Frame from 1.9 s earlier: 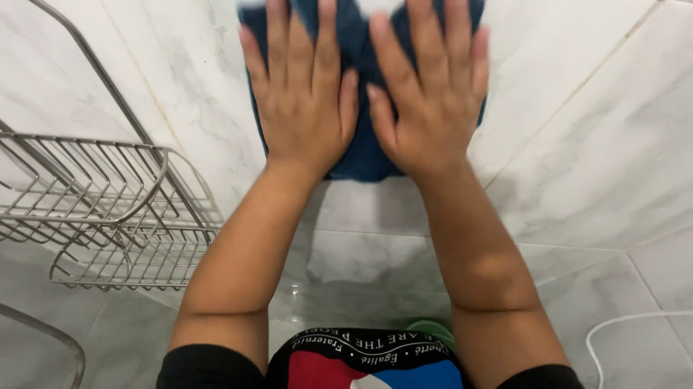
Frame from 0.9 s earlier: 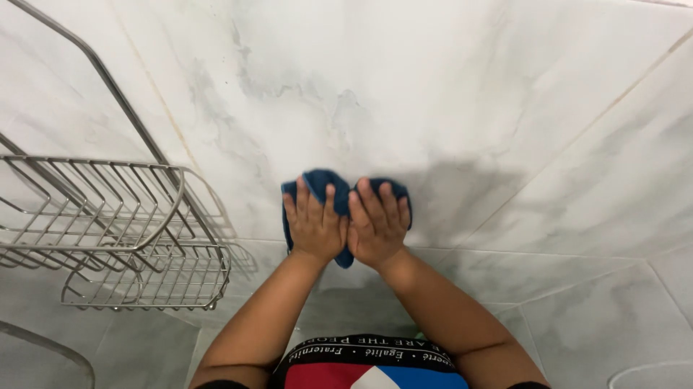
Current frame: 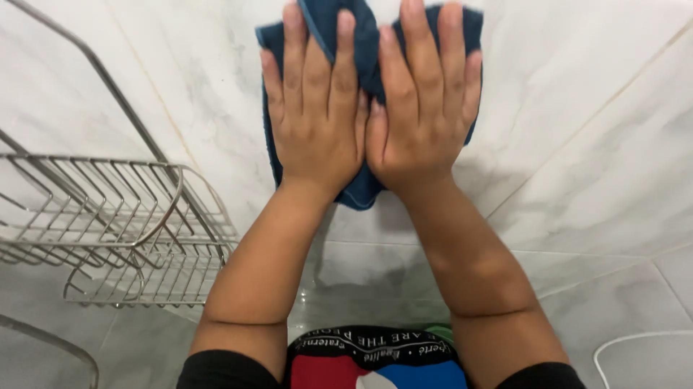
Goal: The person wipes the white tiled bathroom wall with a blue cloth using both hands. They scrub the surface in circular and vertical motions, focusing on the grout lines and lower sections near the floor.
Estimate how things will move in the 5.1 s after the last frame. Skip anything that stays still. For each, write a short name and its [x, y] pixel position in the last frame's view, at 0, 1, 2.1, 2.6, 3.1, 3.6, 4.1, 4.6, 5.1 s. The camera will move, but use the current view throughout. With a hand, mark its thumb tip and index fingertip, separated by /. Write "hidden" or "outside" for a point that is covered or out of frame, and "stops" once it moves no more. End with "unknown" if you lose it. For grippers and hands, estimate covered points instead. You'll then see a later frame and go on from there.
blue cloth: [368, 95] [350, 219] [411, 178] [394, 228] [493, 88] [457, 164] [429, 218] [557, 154] [613, 108]
left hand: [370, 82]/[346, 24] [353, 223]/[346, 196] [408, 185]/[406, 145] [389, 233]/[395, 209] [487, 85]/[493, 20] [448, 168]/[459, 125] [424, 224]/[438, 197] [541, 159]/[560, 112] [590, 99]/[606, 46]
right hand: [374, 89]/[382, 33] [355, 226]/[351, 199] [412, 183]/[435, 139] [398, 234]/[402, 203] [487, 87]/[539, 12] [455, 170]/[492, 114] [433, 218]/[453, 190] [558, 160]/[592, 97] [611, 101]/[689, 34]

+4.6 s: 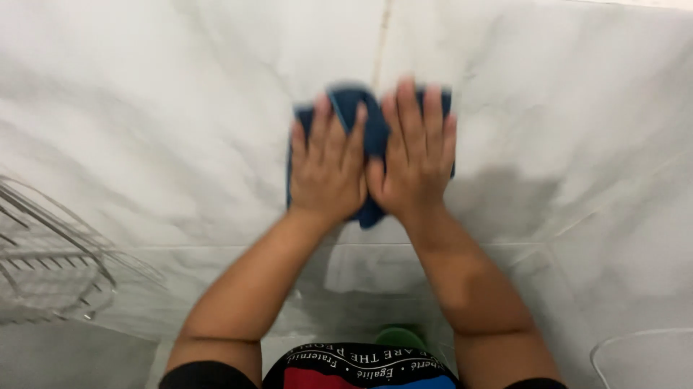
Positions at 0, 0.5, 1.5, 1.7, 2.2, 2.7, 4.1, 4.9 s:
blue cloth: [370, 149] [402, 102] [353, 137] [357, 104] [350, 171] [341, 218] [350, 235] [259, 251]
left hand: [366, 155]/[368, 108] [393, 95]/[371, 43] [354, 138]/[357, 89] [363, 107]/[358, 40] [351, 174]/[350, 131] [340, 224]/[348, 197] [353, 243]/[351, 216] [262, 257]/[264, 238]
right hand: [367, 155]/[385, 92] [401, 95]/[431, 28] [348, 145]/[381, 78] [357, 112]/[394, 25] [351, 174]/[378, 119] [348, 217]/[359, 188] [356, 252]/[373, 227] [265, 259]/[278, 233]

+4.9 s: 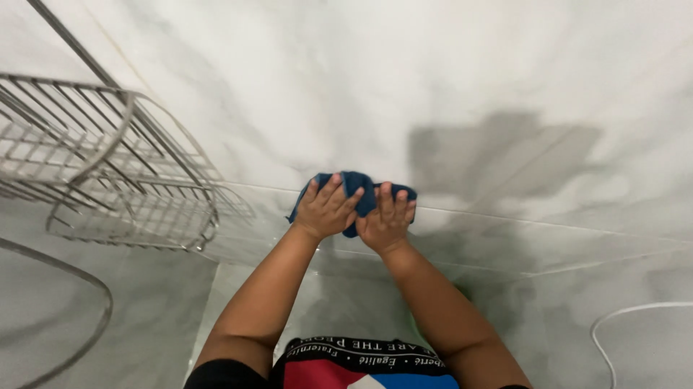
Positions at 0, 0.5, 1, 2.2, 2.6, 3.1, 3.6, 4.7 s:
blue cloth: [356, 201] [321, 209] [402, 224] [341, 226] [309, 213] [391, 222] [385, 233] [359, 245]
left hand: [357, 207]/[366, 188] [327, 224]/[307, 202] [400, 234]/[398, 216] [337, 233]/[348, 223] [319, 229]/[300, 206] [390, 236]/[393, 217] [379, 243]/[391, 232] [369, 261]/[354, 244]
right hand: [359, 211]/[379, 185] [324, 221]/[320, 201] [407, 234]/[406, 213] [345, 230]/[352, 217] [316, 222]/[305, 203] [398, 231]/[404, 211] [385, 233]/[401, 225] [359, 260]/[359, 238]

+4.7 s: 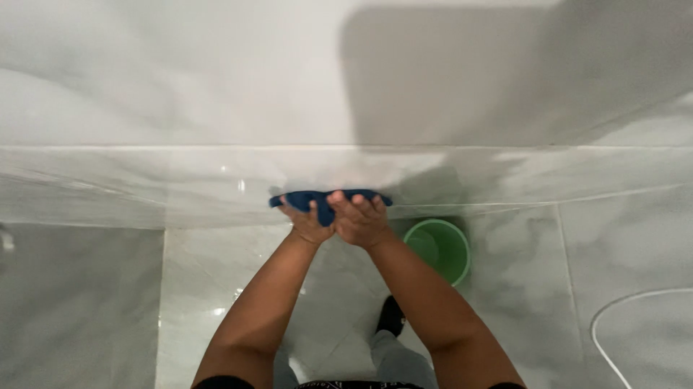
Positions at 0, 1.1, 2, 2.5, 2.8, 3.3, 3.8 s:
blue cloth: [328, 203] [316, 210] [345, 212] [368, 215] [330, 219] [304, 218] [360, 212]
left hand: [344, 217]/[321, 202] [311, 222]/[322, 209] [348, 219]/[337, 208] [348, 223]/[365, 216] [314, 227]/[320, 223] [305, 217]/[282, 217] [360, 220]/[341, 216]
right hand: [331, 226]/[327, 197] [327, 208]/[343, 201] [350, 222]/[343, 211] [372, 217]/[390, 209] [335, 225]/[339, 214] [318, 226]/[301, 224] [363, 218]/[349, 217]

